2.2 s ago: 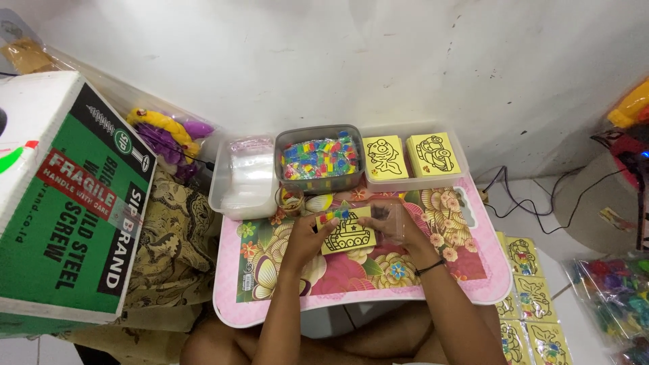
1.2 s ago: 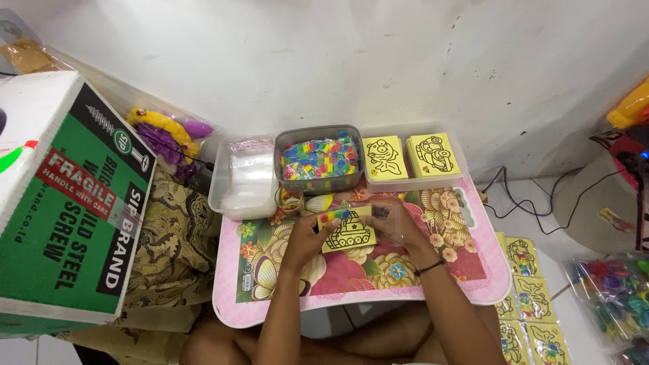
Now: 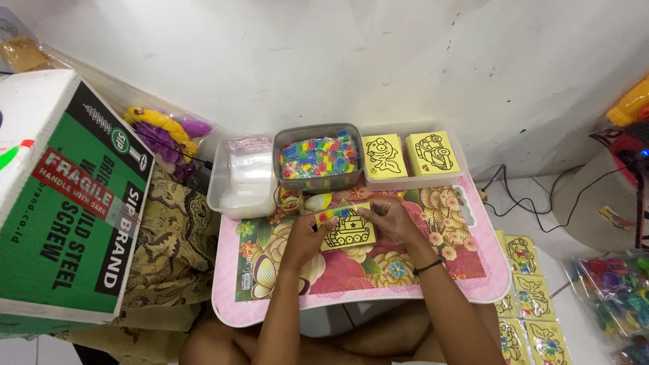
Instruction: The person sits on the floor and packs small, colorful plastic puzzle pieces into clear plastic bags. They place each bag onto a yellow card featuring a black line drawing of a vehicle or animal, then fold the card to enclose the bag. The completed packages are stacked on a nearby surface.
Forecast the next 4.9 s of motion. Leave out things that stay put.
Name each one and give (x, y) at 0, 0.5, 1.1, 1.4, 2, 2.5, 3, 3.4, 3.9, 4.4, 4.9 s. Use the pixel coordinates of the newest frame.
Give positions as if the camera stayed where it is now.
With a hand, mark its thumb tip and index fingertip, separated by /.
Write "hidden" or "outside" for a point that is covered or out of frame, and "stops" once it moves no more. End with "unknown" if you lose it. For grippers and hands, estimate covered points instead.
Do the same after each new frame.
yellow tank card with colorful pieces in a clear plastic bag: (347, 227) (344, 221) (346, 222) (343, 221) (334, 232) stops
left hand: (335, 218)/(337, 230) (328, 215)/(332, 226) (330, 216)/(332, 226) (328, 215)/(330, 225) (320, 218)/(327, 225) (317, 220)/(324, 228) (320, 220)/(326, 226) (325, 218)/(320, 234) (326, 217)/(319, 236) stops
right hand: (358, 211)/(363, 221) (406, 188)/(388, 200) (392, 194)/(390, 204) (416, 181)/(408, 193) (297, 202)/(285, 196) (300, 207)/(295, 201) (297, 196)/(287, 192) stops

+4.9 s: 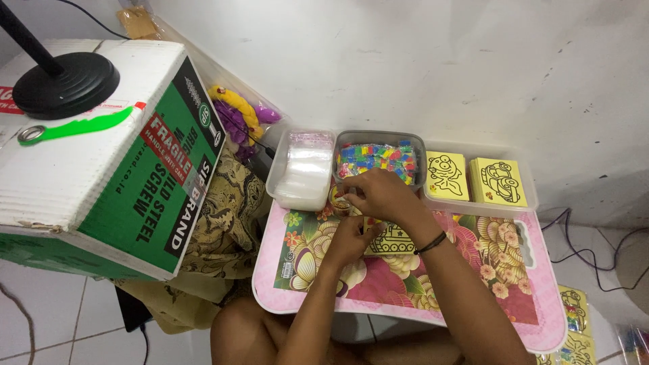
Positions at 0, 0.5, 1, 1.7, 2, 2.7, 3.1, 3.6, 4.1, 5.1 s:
left hand: (383, 226)/(368, 243) (384, 223)/(363, 241) (384, 226)/(365, 242) (381, 226)/(372, 245) (380, 227)/(375, 244) (381, 226)/(378, 241) (379, 227)/(378, 240) (381, 226)/(375, 242) (382, 227)/(374, 243) (381, 223)/(378, 232)
right hand: (352, 197)/(347, 197) (348, 197)/(341, 197) (351, 197)/(341, 195) (350, 198)/(340, 191) (350, 198)/(343, 195) (351, 195)/(344, 191) (352, 195)/(346, 189) (350, 194)/(344, 190) (350, 198)/(346, 195) (471, 225)/(475, 223)

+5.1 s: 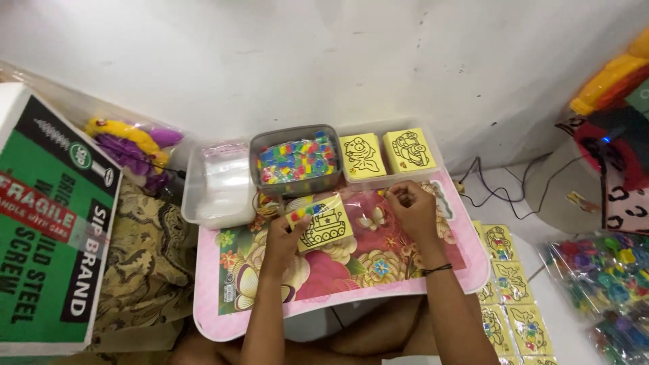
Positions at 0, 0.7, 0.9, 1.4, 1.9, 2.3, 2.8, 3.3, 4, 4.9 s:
yellow tank card with colorful pieces in a clear plastic bag: (321, 223) (323, 223) (323, 223) (324, 224) (324, 223) (325, 224) (326, 225) (325, 225) (324, 227) (338, 229)
left hand: (308, 215)/(308, 224) (311, 215)/(312, 228) (310, 216)/(311, 229) (310, 216)/(313, 226) (310, 218)/(312, 226) (311, 218)/(313, 227) (312, 218)/(313, 228) (311, 216)/(314, 228) (310, 218)/(312, 230) (323, 225)/(325, 228)
right hand: (388, 194)/(391, 191) (391, 196)/(391, 196) (394, 194)/(394, 193) (394, 196)/(400, 186) (388, 196)/(387, 192) (395, 203)/(394, 197) (392, 201)/(393, 200) (384, 204)/(397, 189) (385, 202)/(384, 200) (356, 227)/(356, 219)

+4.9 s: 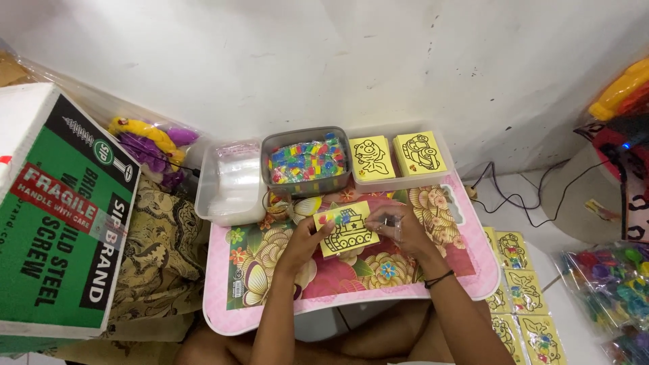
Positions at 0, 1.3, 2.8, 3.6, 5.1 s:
yellow tank card with colorful pieces in a clear plastic bag: (347, 228) (344, 226) (345, 228) (334, 215) (355, 229)
left hand: (333, 224)/(334, 227) (336, 234)/(334, 219) (338, 237)/(337, 221) (329, 223)/(329, 214) (340, 228)/(337, 218)
right hand: (365, 227)/(365, 219) (372, 222)/(368, 225) (392, 208)/(369, 213) (407, 202)/(398, 210) (375, 216)/(372, 205)

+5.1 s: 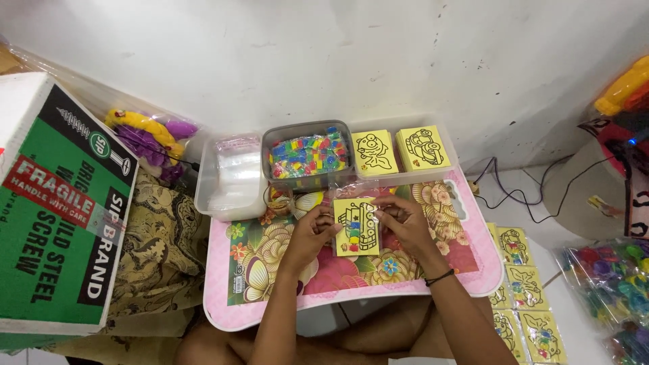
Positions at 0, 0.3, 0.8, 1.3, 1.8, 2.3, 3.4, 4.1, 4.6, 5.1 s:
left hand: (341, 224)/(338, 214) (334, 218)/(330, 202) (335, 218)/(336, 204) (333, 215)/(336, 214) (332, 215)/(334, 207) (346, 226)/(349, 221) (356, 229)/(350, 204) (354, 229)/(349, 202) (351, 225)/(347, 199) (351, 224)/(341, 197)
right hand: (377, 213)/(373, 201) (373, 216)/(374, 193) (374, 217)/(373, 200) (375, 210)/(375, 208) (378, 210)/(374, 205) (377, 209)/(374, 203) (364, 229)/(350, 209) (365, 225)/(351, 207) (356, 227)/(350, 203) (357, 229)/(355, 200)

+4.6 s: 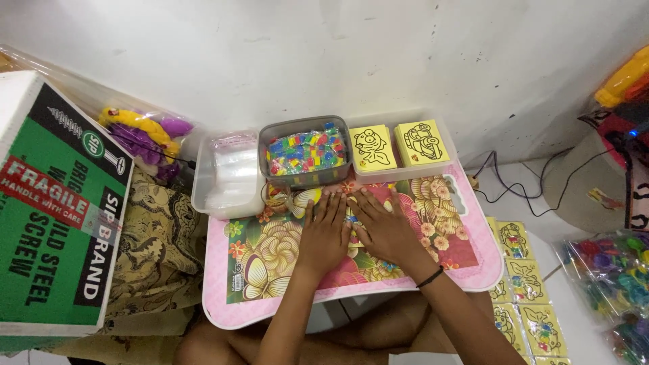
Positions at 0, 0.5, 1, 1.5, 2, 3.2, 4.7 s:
left hand: (349, 223)/(345, 196) (349, 222)/(339, 194) (352, 225)/(336, 199) (347, 221)/(337, 195) (333, 214)/(333, 193) (337, 214)/(338, 214) (333, 210)/(333, 217)
right hand: (354, 225)/(348, 201) (355, 227)/(352, 197) (369, 215)/(373, 196) (372, 215)/(375, 192) (371, 215)/(372, 200) (381, 205)/(383, 191) (371, 232)/(362, 190)

